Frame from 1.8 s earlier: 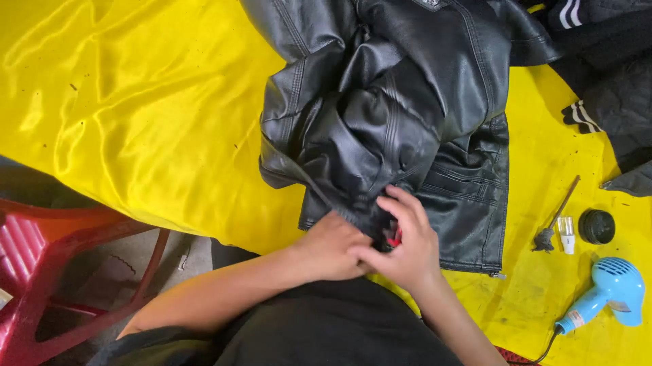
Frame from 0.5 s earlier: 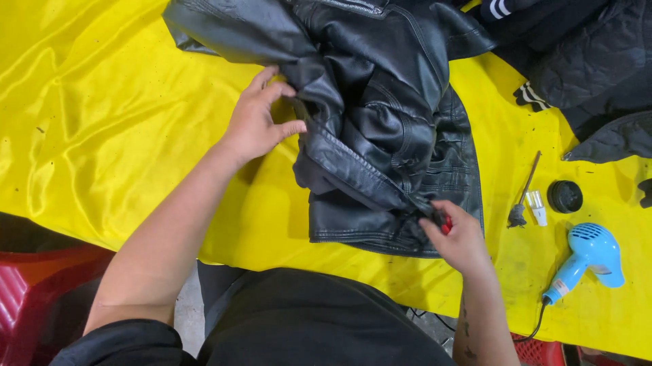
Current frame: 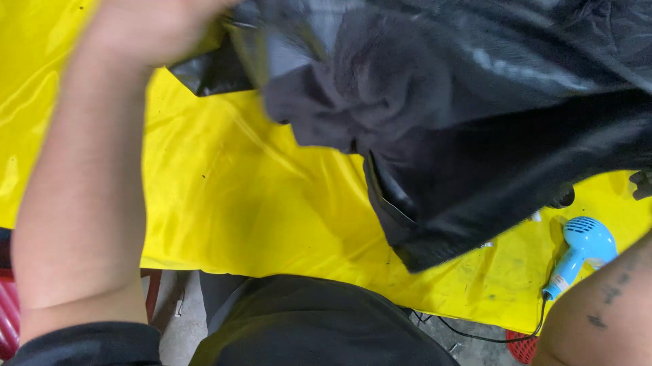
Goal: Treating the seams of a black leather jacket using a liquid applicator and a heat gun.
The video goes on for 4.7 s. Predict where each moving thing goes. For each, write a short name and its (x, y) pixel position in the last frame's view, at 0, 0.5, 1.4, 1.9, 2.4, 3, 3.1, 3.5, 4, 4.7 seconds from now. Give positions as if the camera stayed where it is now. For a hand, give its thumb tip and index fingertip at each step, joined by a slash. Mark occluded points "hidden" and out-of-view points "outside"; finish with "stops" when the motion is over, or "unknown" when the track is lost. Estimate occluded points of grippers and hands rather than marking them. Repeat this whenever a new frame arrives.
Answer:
black leather jacket: (438, 112) (336, 176) (308, 157) (331, 152) (361, 145) (312, 142) (312, 143) (304, 153) (308, 151) (316, 145)
red thread snips: hidden hidden (478, 187) hidden hidden (504, 179) (532, 190) (369, 203) (398, 191) (423, 180)
left hand: (277, 41)/(268, 34) (156, 296)/(141, 211) (203, 199)/(184, 193) unknown
right hand: (601, 133)/(605, 120) (523, 161)/(527, 156) (466, 173)/(465, 178) unknown

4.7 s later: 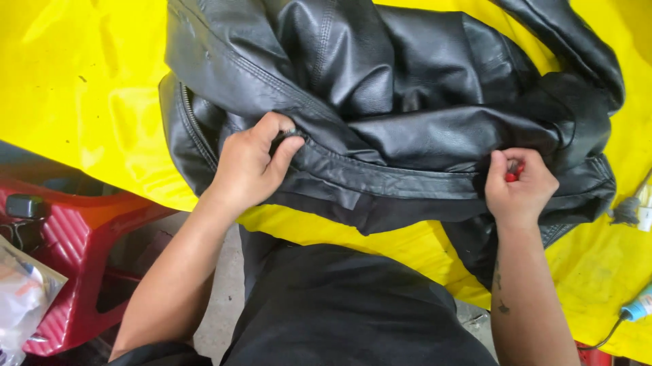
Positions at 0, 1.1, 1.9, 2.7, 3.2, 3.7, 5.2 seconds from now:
black leather jacket: (382, 112) (380, 118) (358, 114) (356, 115) (356, 113) (352, 109) (359, 114)
red thread snips: (513, 173) (503, 175) (580, 248) stops
wooden applicator stick with cloth tip: (640, 191) (640, 191) (640, 191) outside outside outside outside
left hand: (299, 139)/(288, 134) (288, 125)/(296, 119) (271, 127)/(277, 119) (271, 129)/(277, 120) (272, 128)/(277, 119) (271, 129)/(276, 119) (286, 135)/(286, 130)
right hand: (497, 152)/(503, 156) (497, 157)/(500, 158) (632, 227)/(633, 228) outside outside outside outside

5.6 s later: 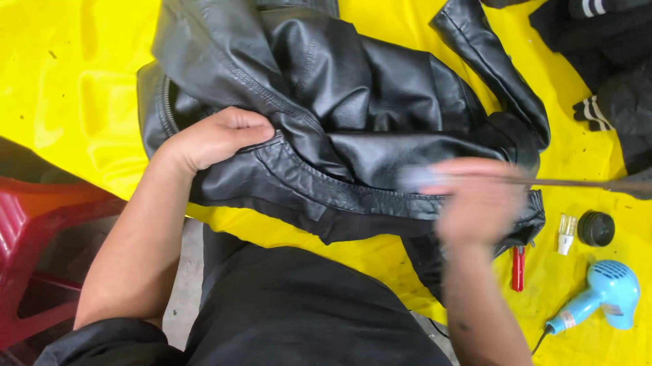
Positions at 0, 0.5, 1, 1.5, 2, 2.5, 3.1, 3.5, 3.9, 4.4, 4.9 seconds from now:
black leather jacket: (341, 127) (340, 133) (352, 129) (361, 129) (363, 136) (358, 133) (346, 127) (343, 130) (346, 127) (342, 121) (344, 119)
wooden applicator stick with cloth tip: (520, 181) (307, 203) (320, 200) (303, 186) (295, 172) (303, 175) (311, 177) (327, 184) (324, 162) (334, 191) (464, 129)
right hand: (460, 180)/(459, 175) (282, 195)/(280, 189) (285, 186)/(285, 184) (281, 172)/(279, 171) (275, 166)/(273, 164) (270, 154)/(263, 157) (279, 163)/(273, 164) (277, 165)/(271, 167) (289, 180)/(287, 181) (318, 185)/(318, 184) (410, 132)/(404, 135)

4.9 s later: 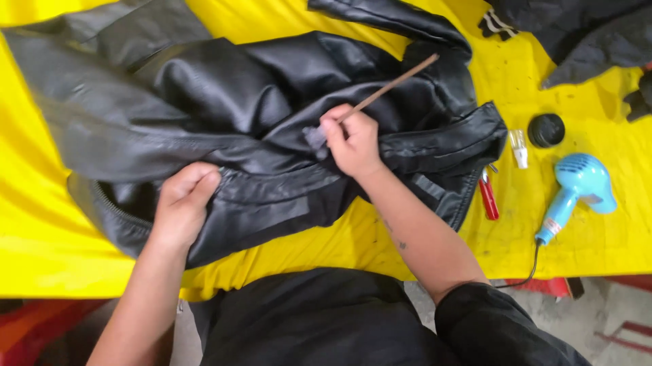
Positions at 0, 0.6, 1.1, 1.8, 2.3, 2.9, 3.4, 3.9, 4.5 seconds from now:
black leather jacket: (270, 132) (282, 130) (282, 130) (293, 132) (286, 131) (296, 128) (295, 130) (288, 127) (305, 130)
wooden applicator stick with cloth tip: (372, 99) (474, 197) (449, 203) (412, 198) (416, 200) (329, 186) (329, 180) (319, 187) (328, 190)
yellow satin tablecloth: (41, 213) (41, 213) (33, 185) (39, 169) (20, 165) outside outside (4, 137) (23, 171)
left hand: (216, 174)/(219, 181) outside outside outside unknown
right hand: (327, 121)/(323, 126) (454, 174)/(450, 163) (441, 175)/(442, 164) (409, 181)/(412, 163) (408, 186)/(413, 167) (323, 174)/(323, 157) (313, 176)/(317, 167) (307, 171)/(309, 161) (321, 167)/(314, 150)

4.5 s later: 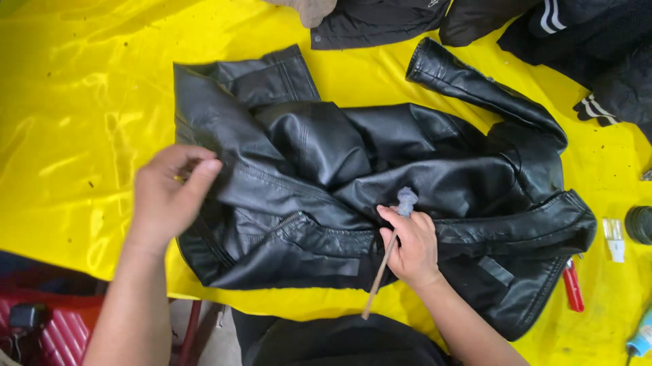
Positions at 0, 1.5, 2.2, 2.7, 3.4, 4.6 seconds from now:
black leather jacket: (372, 188) (341, 188) (354, 181) (348, 181) (355, 183) (354, 178)
wooden applicator stick with cloth tip: (387, 254) (339, 254) (347, 249) (331, 238) (341, 234) (382, 232)
left hand: (220, 165)/(219, 162) (295, 218)/(296, 215) (293, 215)/(298, 218) (288, 213)/(296, 216) (296, 214)/(302, 217) (290, 213)/(296, 215)
right hand: (384, 230)/(380, 212) (322, 267)/(321, 266) (310, 246)/(304, 246) (307, 242)/(298, 240) (328, 255)/(329, 256) (356, 242)/(354, 244)

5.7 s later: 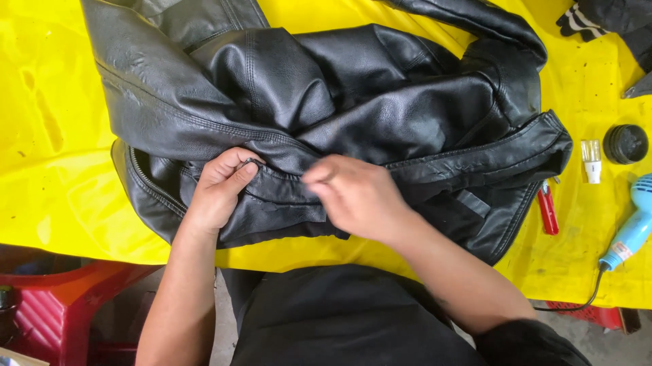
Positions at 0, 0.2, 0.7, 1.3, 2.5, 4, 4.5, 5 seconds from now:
wooden applicator stick with cloth tip: (328, 178) (298, 197) (271, 204) (277, 206) (281, 222) (607, 100) (605, 145) (608, 155)
left hand: (252, 163)/(260, 163) (255, 163)/(264, 163) (252, 165)/(255, 175) (244, 162)/(247, 176) (250, 164)/(251, 176) (237, 167)/(241, 166) stops
right hand: (314, 186)/(310, 190) (293, 190)/(289, 194) (273, 190)/(268, 195) (256, 188)/(260, 192) (264, 210)/(262, 212) (546, 156)/(547, 151) (605, 177)/(600, 174) (562, 184)/(575, 180)

